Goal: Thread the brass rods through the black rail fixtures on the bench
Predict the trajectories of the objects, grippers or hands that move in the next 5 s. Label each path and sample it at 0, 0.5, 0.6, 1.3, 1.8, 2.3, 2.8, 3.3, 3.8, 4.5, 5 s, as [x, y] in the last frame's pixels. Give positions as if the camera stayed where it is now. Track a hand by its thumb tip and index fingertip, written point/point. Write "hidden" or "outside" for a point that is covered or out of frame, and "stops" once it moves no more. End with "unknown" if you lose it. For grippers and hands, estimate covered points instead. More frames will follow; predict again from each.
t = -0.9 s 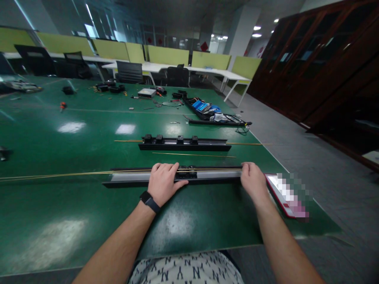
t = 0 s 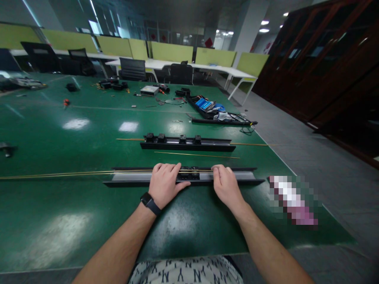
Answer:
long thin brass rod: [108, 172] [105, 171] [105, 171] [104, 171] [101, 171] [99, 170] [101, 170] [103, 170] [103, 170] [103, 171] [108, 172]
right hand: [214, 169]/[210, 170] [204, 169]/[200, 171] [203, 169]/[199, 170] [204, 172]/[203, 179] [203, 172]/[200, 175] [204, 172]/[202, 176] [202, 171]/[202, 176] [201, 169]/[201, 172] [205, 168]/[205, 172] [206, 167]/[207, 174] [210, 166]/[212, 175]

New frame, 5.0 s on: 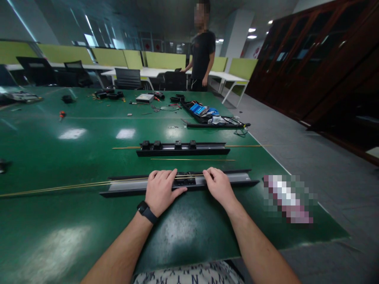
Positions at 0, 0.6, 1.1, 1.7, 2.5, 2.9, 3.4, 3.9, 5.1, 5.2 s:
long thin brass rod: [103, 183] [106, 183] [105, 182] [106, 182] [106, 183] [107, 182] [109, 182] [110, 182] [116, 179] [113, 181]

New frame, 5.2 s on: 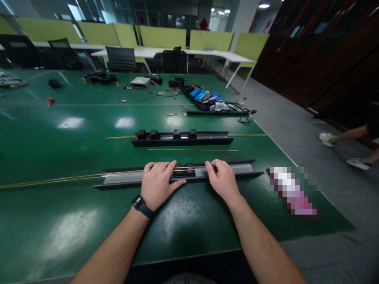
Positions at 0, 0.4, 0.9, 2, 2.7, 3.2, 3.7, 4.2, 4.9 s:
long thin brass rod: [104, 174] [98, 174] [97, 174] [101, 175] stops
right hand: [208, 163]/[211, 171] [210, 162]/[213, 171] [210, 163]/[213, 172] [211, 163]/[212, 170] [211, 163]/[212, 170] [214, 162]/[214, 170] [212, 162]/[215, 171] [214, 161]/[217, 170] [208, 166]/[207, 164]

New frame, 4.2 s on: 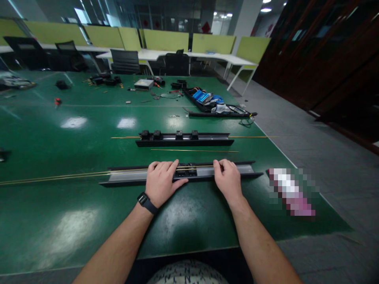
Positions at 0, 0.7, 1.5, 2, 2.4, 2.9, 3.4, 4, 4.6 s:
right hand: [215, 162]/[218, 170] [209, 166]/[209, 164] [207, 167]/[205, 167] [207, 166]/[210, 164] [208, 165]/[212, 169] [209, 164]/[213, 167] [210, 164]/[214, 170] [208, 165]/[212, 168] [211, 164]/[216, 170]

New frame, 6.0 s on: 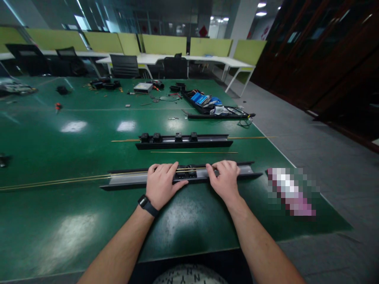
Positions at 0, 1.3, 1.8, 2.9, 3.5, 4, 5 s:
long thin brass rod: [113, 174] [114, 174] [114, 174] [117, 173] [119, 174] [120, 173] [124, 173]

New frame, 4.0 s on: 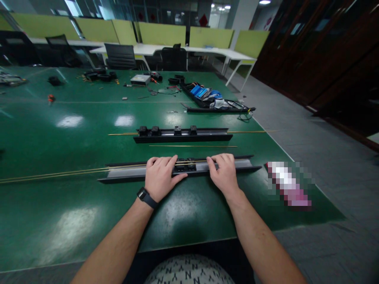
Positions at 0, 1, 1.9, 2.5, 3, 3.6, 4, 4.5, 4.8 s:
long thin brass rod: [118, 167] [123, 167] [126, 166] [127, 166] [128, 166] [129, 166] stops

